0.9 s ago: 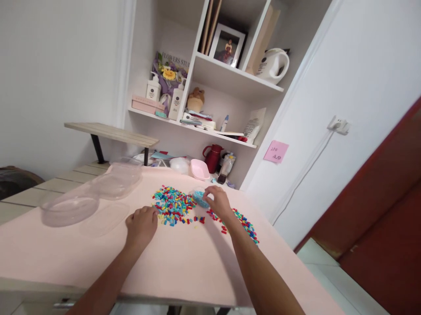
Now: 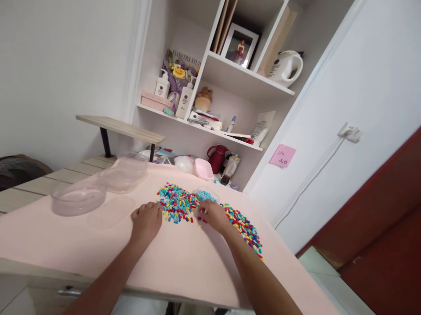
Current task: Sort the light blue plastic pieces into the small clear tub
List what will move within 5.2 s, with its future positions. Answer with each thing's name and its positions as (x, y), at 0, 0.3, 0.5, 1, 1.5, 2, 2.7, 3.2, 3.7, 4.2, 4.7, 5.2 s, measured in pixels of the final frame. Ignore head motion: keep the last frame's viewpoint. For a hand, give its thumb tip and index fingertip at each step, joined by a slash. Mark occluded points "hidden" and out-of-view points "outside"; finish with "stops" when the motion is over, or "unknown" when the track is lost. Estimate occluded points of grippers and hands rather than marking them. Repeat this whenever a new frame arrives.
light blue plastic piece: (199, 208) (212, 184) hidden hidden hidden hidden hidden hidden hidden hidden hidden hidden
light blue plastic piece: hidden hidden hidden hidden hidden hidden (192, 208) (205, 198) hidden hidden hidden hidden
small bunch of mixed-color plastic pieces: hidden hidden hidden hidden hidden hidden hidden (209, 220) (209, 220) (224, 206) hidden hidden
right hand: (201, 213)/(199, 212) (215, 187)/(210, 184) (205, 198)/(200, 197) (194, 218)/(193, 211) (187, 218)/(188, 212) (189, 218)/(188, 213) (191, 214)/(189, 212) (207, 199)/(205, 200) (208, 199)/(203, 197) (215, 213)/(214, 214) (200, 205)/(193, 200) (194, 217)/(185, 212)

